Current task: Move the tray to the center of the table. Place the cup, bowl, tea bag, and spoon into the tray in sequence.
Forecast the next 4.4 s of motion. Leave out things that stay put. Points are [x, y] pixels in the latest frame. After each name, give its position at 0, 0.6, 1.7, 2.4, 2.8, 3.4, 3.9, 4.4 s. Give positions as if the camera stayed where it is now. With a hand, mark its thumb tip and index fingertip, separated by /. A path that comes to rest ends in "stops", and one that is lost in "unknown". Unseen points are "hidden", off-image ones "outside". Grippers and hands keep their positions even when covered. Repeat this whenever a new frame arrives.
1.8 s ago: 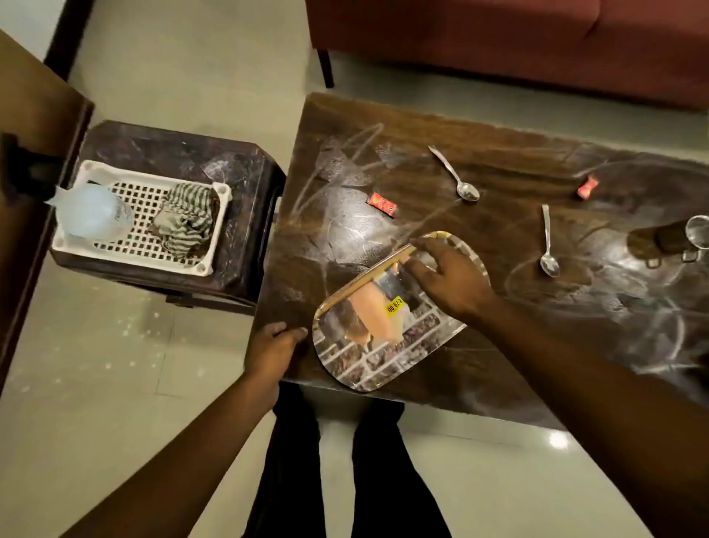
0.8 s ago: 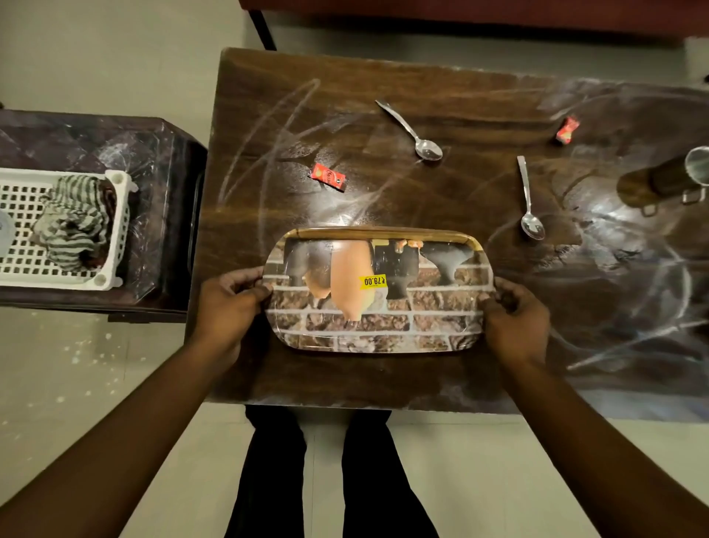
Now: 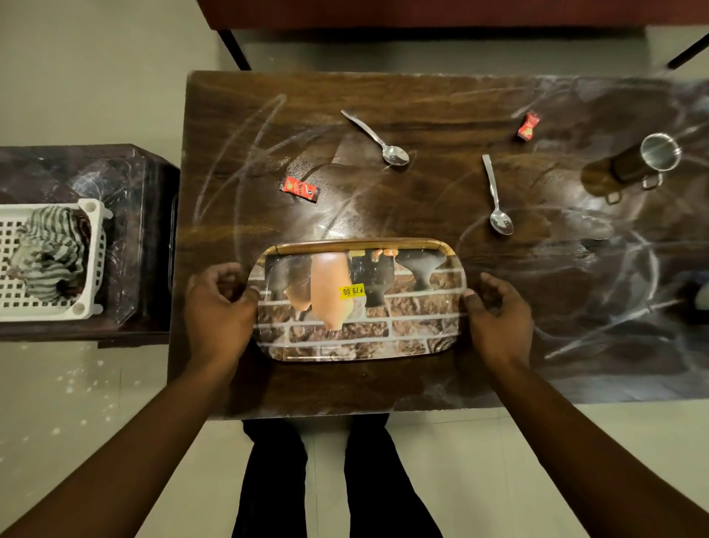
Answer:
small steel cup: [648, 158] [648, 158] [643, 159] [401, 220] [302, 270] [293, 273] stops
left hand: [255, 287]/[239, 264] [467, 220]/[466, 201] [641, 161]/[625, 152] [388, 217]/[387, 213] [281, 272]/[290, 265] [272, 276]/[272, 270] [498, 186]/[477, 168] [703, 174]/[690, 156]
right hand: [469, 290]/[483, 273] [690, 253]/[678, 248] [682, 150]/[662, 148] [432, 209]/[422, 205] [318, 262]/[316, 255] [311, 260]/[316, 246] [539, 190]/[526, 187] outside

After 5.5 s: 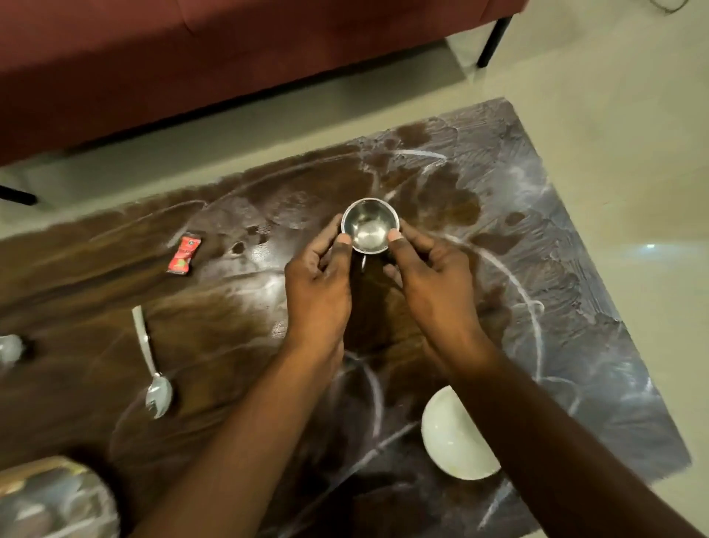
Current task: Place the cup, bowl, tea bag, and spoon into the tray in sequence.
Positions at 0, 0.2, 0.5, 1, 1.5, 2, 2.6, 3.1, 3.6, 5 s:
small steel cup: [370, 226] [233, 285] outside outside outside outside stops
white bowl: [461, 435] [461, 435] [461, 435] [461, 435] [461, 435] [461, 435] [461, 435] [462, 431] [230, 476] outside
left hand: [333, 244]/[333, 222] [195, 313]/[198, 288] outside outside outside outside [306, 506]/[307, 458] [437, 445]/[422, 396] [159, 492]/[174, 452] outside
right hand: [381, 237]/[380, 223] [243, 297]/[248, 277] [8, 438]/[19, 415] outside outside outside [426, 433]/[428, 403] [495, 428]/[483, 409] [271, 468]/[262, 440] outside

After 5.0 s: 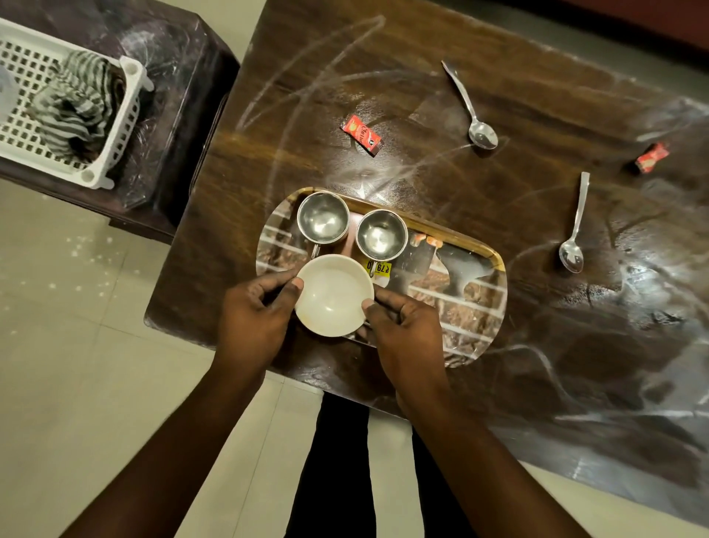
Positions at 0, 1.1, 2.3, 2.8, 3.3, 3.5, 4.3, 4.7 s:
small red tea packet: [362, 134] [362, 134] [462, 225] [428, 259] stops
left hand: [294, 280]/[297, 265] [347, 120]/[359, 87] [462, 258]/[461, 249] [426, 282]/[432, 283] [422, 281]/[426, 285] [428, 284]/[428, 294] [637, 161]/[616, 146] [647, 174]/[647, 160]
right hand: [370, 303]/[366, 287] [444, 196]/[441, 190] [472, 221]/[466, 223] [434, 254]/[433, 256] [442, 259]/[438, 264] [452, 263]/[450, 265] [688, 174]/[695, 155] [672, 169]/[667, 155]

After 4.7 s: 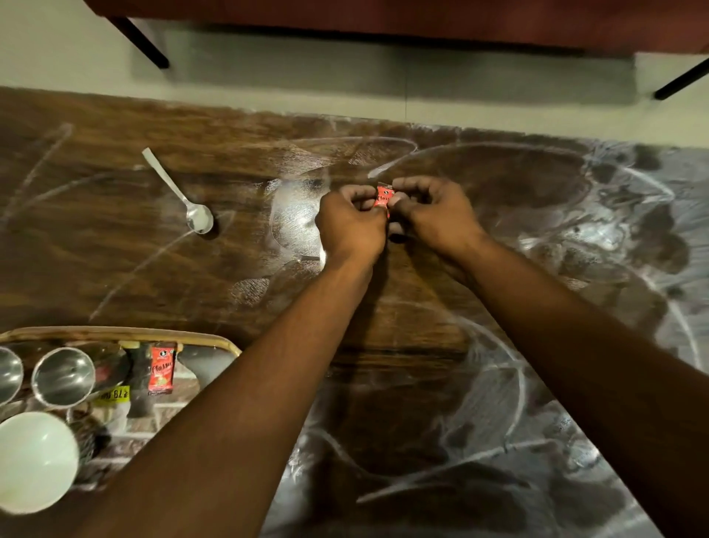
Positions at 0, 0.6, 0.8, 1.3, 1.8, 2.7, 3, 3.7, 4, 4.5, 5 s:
small red tea packet: [383, 200] [235, 346] [207, 370] stops
steel spoon: [308, 291] [308, 291] [308, 291] [308, 291] [308, 291] [293, 298] [200, 376] [176, 422] [177, 423] [178, 429] [178, 429]
left hand: [380, 211]/[378, 196] [230, 368]/[217, 356] [202, 395]/[197, 388] [195, 392]/[195, 390] [184, 390]/[179, 386] [281, 281]/[284, 285] [187, 368]/[192, 373] [167, 420]/[170, 418] [166, 421]/[172, 422] [125, 356]/[128, 365] [90, 307]/[91, 307]
right hand: [395, 203]/[393, 187] [244, 337]/[244, 333] [220, 358]/[212, 358] [215, 352]/[210, 359] [227, 350]/[232, 356] [325, 343]/[331, 333] [268, 387]/[271, 381] [238, 416]/[235, 409] [233, 415]/[232, 410] [199, 263]/[214, 269] [201, 231]/[212, 231]

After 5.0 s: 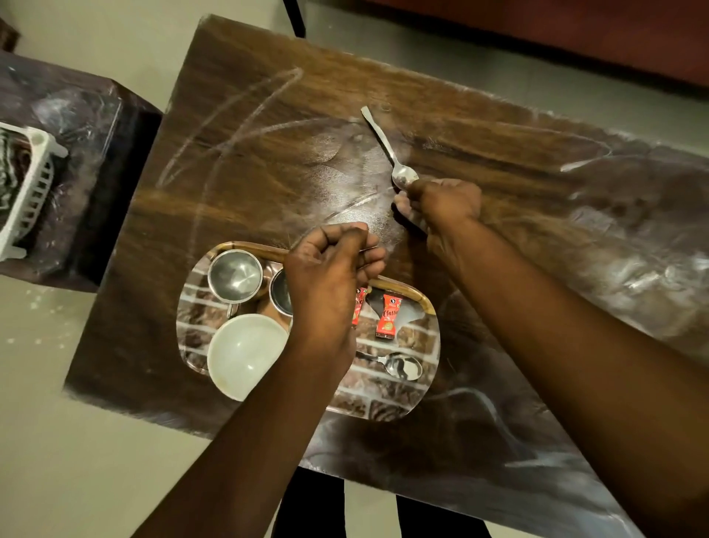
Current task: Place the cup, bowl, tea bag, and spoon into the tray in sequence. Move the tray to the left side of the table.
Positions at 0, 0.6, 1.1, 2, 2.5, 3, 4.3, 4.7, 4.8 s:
brick-patterned serving tray: [308, 331] [308, 331] [308, 331] [308, 331] [308, 331] [311, 331] [169, 317] [103, 233] [112, 224]
steel spoon: [389, 150] [374, 316] [362, 383] [351, 382] [351, 384] [271, 165] stops
left hand: [362, 230]/[364, 231] [353, 306]/[364, 313] [344, 382]/[354, 391] [334, 378]/[339, 393] [326, 389]/[330, 409] [177, 290]/[171, 277] outside outside outside
right hand: [401, 189]/[407, 192] [433, 358]/[431, 362] [414, 405]/[415, 410] [406, 399]/[408, 399] [415, 399]/[416, 402] [443, 354]/[444, 348] [437, 202]/[403, 197] [269, 41]/[250, 34] [244, 31]/[230, 25]

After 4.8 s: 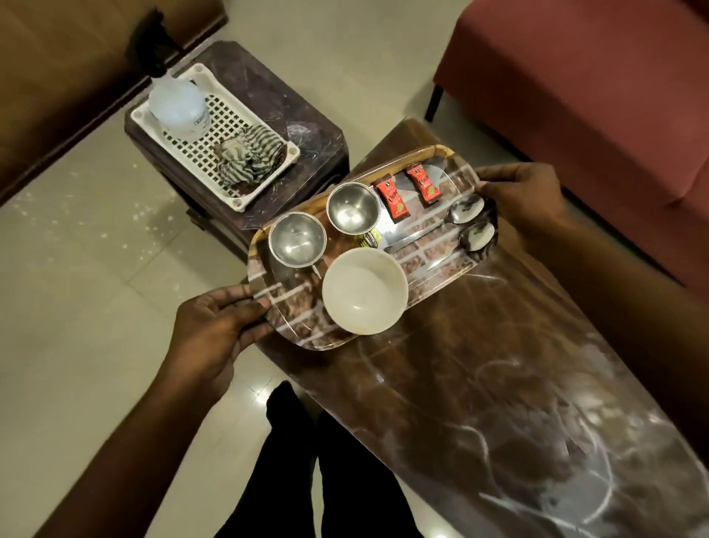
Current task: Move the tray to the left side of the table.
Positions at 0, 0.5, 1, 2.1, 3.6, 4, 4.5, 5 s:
brick-patterned serving tray: [372, 246] [362, 234] stops
spray bottle with black trigger: [173, 98] [173, 98] [173, 98] [173, 98] [173, 98] [173, 98] [178, 91] [128, 45]
green-and-white checked cloth: [250, 156] [250, 156] [250, 156] [250, 156] [250, 156] [255, 155] [259, 140] [217, 131]
left hand: [263, 305]/[265, 291] [299, 302]/[299, 295] [306, 302]/[303, 297] [229, 296]/[230, 291] [106, 58]/[101, 11] [142, 108]/[175, 35] [170, 56]/[194, 33] outside
right hand: [481, 190]/[473, 181] [421, 171]/[414, 167] [413, 177]/[404, 173] [350, 206]/[342, 198] [195, 154]/[223, 123] [238, 168]/[244, 153] [250, 129]/[257, 126] [231, 98]/[212, 94]

